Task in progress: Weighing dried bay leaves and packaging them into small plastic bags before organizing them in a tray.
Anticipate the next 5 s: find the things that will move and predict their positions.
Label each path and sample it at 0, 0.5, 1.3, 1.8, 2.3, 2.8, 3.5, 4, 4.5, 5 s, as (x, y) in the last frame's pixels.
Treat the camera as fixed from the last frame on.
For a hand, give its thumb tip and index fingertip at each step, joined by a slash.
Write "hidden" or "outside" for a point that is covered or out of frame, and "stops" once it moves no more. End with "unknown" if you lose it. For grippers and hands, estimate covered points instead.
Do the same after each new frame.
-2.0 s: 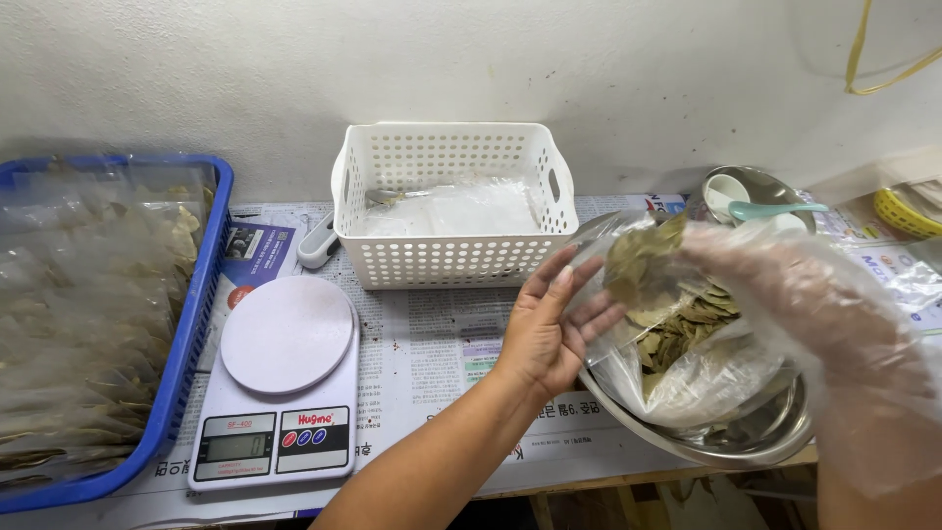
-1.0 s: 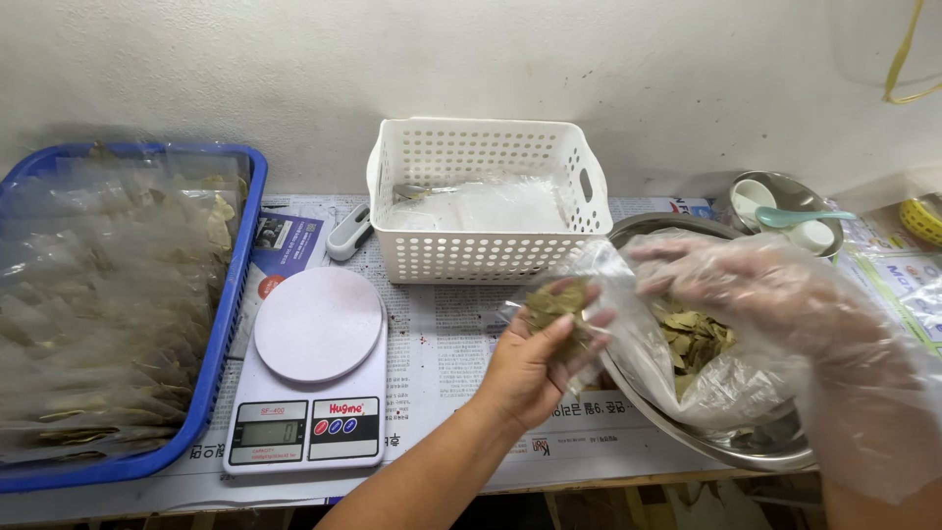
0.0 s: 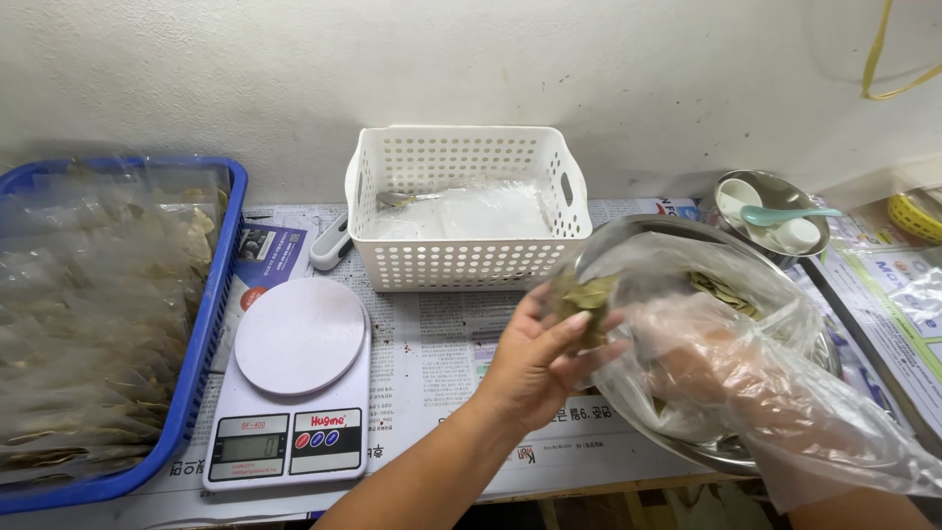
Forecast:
small clear plastic bag of bay leaves: (583, 305) (593, 295) (572, 286) (602, 283) (629, 280) (642, 286) (637, 299) (577, 309) (572, 304) (584, 309)
left hand: (586, 315)/(565, 283) (585, 310)/(560, 279) (569, 309)/(535, 275) (595, 304)/(558, 270) (627, 299)/(590, 265) (626, 305)/(595, 267) (611, 319)/(569, 272) (541, 316)/(533, 297) (548, 317)/(518, 288) (575, 335)/(535, 294)
right hand: (615, 381)/(605, 300) (678, 319)/(694, 275) (714, 288)/(704, 271) (709, 251)/(704, 238) (752, 240)/(721, 221) (724, 270)/(717, 265) (710, 255)/(702, 243) (659, 324)/(660, 329) (663, 311)/(681, 318) (670, 268)/(671, 260)

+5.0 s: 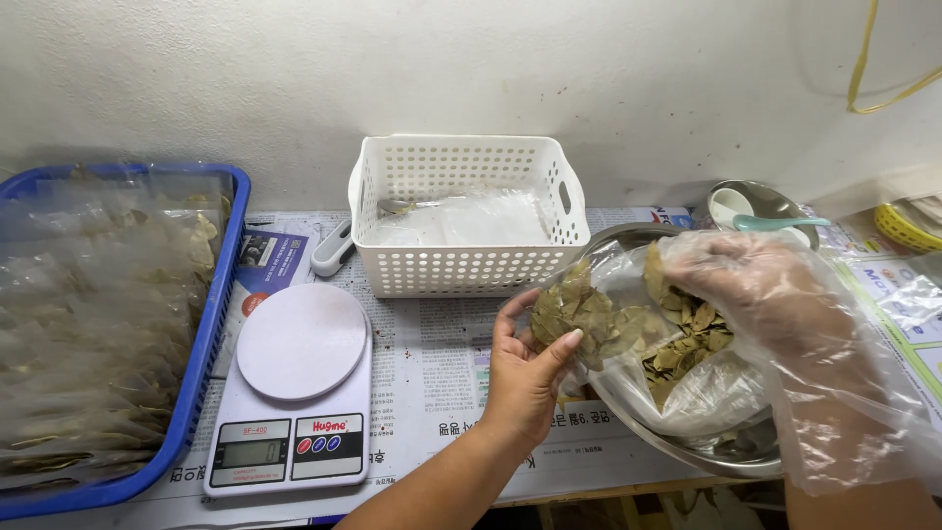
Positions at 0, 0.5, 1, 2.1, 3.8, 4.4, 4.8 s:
small clear plastic bag of bay leaves: (581, 312) (569, 308) (547, 312) (325, 328) (211, 272) (129, 145) (128, 212)
left hand: (573, 337)/(534, 296) (559, 332)/(526, 303) (529, 340)/(504, 313) (54, 469)/outside (147, 302)/(104, 190) (142, 253)/(153, 229) (104, 276)/(115, 259)
right hand: (666, 270)/(666, 263) (652, 287)/(655, 287) (613, 300)/(597, 269) (402, 318)/(424, 300) (209, 247)/(234, 278) (130, 124)/(154, 123) (109, 207)/(111, 213)

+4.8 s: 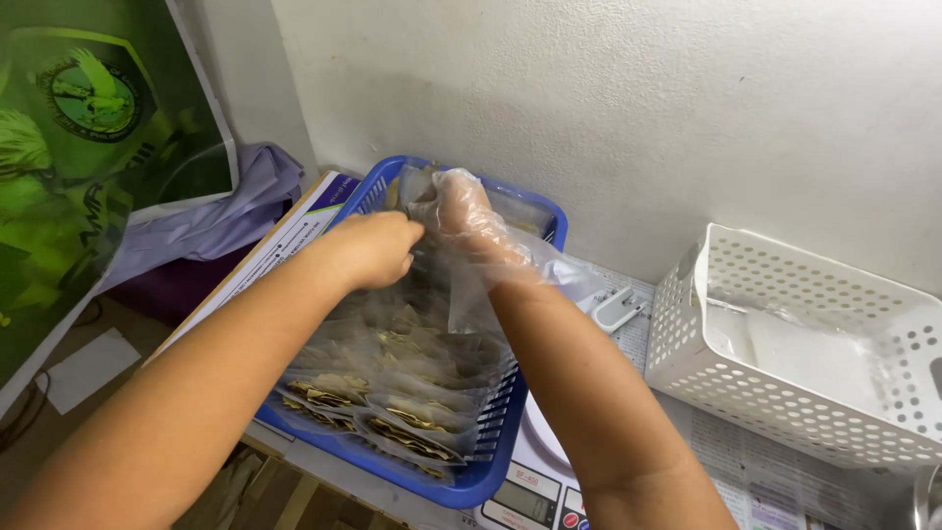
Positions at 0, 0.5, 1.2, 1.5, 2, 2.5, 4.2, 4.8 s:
small clear plastic bag: hidden hidden hidden hidden hidden (808, 288) (742, 514) (784, 515)
left hand: (409, 257)/(411, 241) (405, 206)/(418, 194) (474, 197)/(466, 151) (682, 258)/(692, 251) (722, 351)/(726, 342) (774, 303)/(784, 306) outside/(757, 519) outside/(737, 474)
right hand: (425, 196)/(422, 200) (441, 213)/(431, 211) (696, 440)/(701, 406) outside/(758, 507) outside/(792, 520) outside/(781, 522) (830, 516)/(809, 513) outside

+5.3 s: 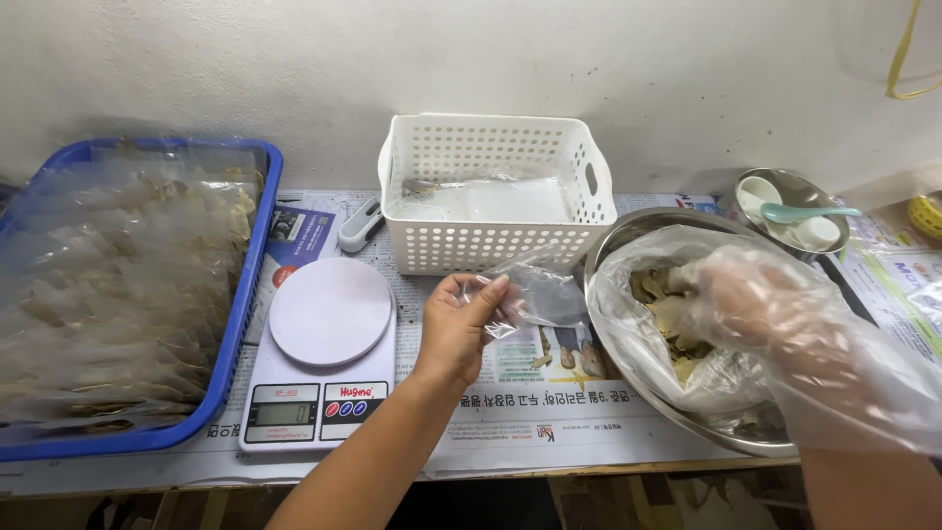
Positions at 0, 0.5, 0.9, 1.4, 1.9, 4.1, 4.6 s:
small clear plastic bag: (530, 296) (589, 293) (624, 284) (621, 276) (627, 273) (665, 278) (645, 283)
left hand: (504, 282)/(481, 287) (573, 277)/(553, 283) (600, 274)/(576, 280) (607, 273)/(572, 270) (612, 270)/(579, 269) (643, 284)/(640, 253) (609, 262)/(612, 248)
right hand: (663, 302)/(681, 300) (685, 313)/(689, 311) (690, 303)/(696, 272) (732, 274)/(727, 249) (759, 276)/(740, 253) (715, 279)/(700, 268) (705, 287)/(687, 279)

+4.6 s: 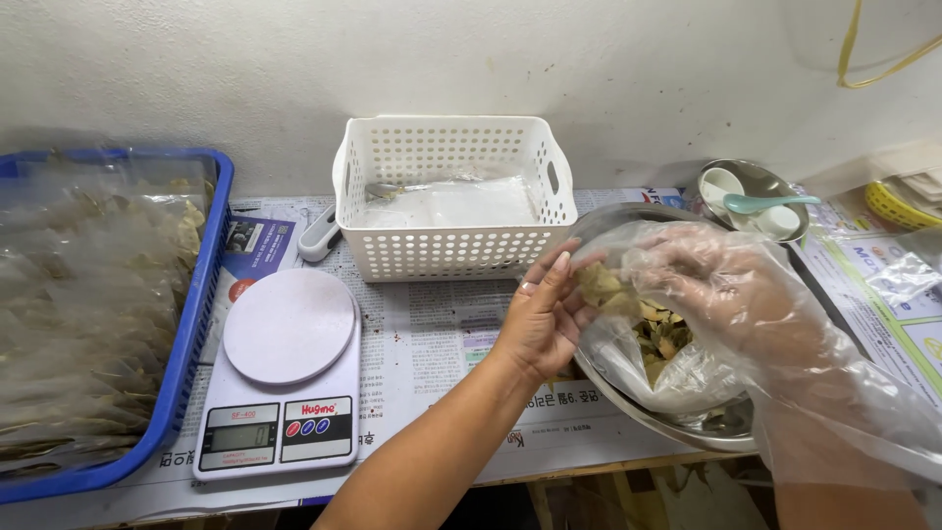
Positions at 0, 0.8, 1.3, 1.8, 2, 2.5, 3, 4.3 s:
small clear plastic bag: (603, 280) (579, 307) (583, 327) (581, 319) (594, 325) (600, 322) (593, 325) (561, 299)
left hand: (567, 260)/(571, 245) (561, 297)/(541, 267) (571, 316)/(554, 290) (563, 311)/(543, 290) (575, 322)/(559, 297) (570, 315)/(562, 284) (566, 312)/(566, 287) (550, 307)/(527, 279)
right hand: (662, 282)/(644, 274) (654, 308)/(664, 302) (739, 249)/(739, 244) (661, 282)/(672, 289) (639, 287)/(645, 281) (672, 263)/(664, 271) (690, 284)/(696, 294) (627, 317)/(615, 312)

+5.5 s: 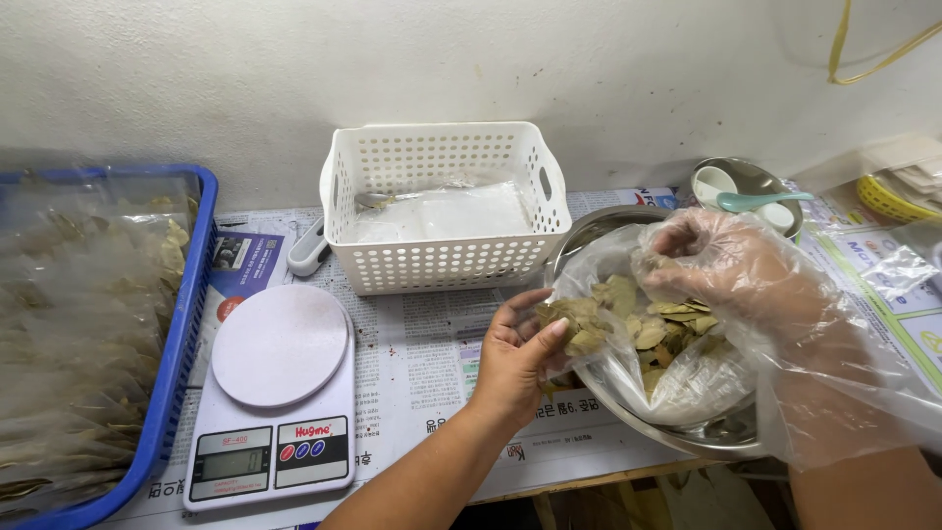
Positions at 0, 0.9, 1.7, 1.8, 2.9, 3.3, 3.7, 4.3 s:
small clear plastic bag: (581, 321) (580, 323) (551, 309) (555, 309) (560, 309) (569, 318) (575, 320) (577, 315)
left hand: (565, 326)/(547, 294) (557, 321)/(539, 291) (519, 294)/(530, 283) (520, 294)/(529, 283) (522, 297)/(526, 288) (531, 305)/(536, 295) (542, 309)/(545, 297) (567, 326)/(560, 296)
right hand: (640, 283)/(644, 262) (609, 298)/(631, 282) (616, 326)/(604, 305) (628, 303)/(624, 293) (654, 281)/(658, 269) (679, 243)/(674, 208) (636, 259)/(636, 253) (636, 228)/(632, 235)

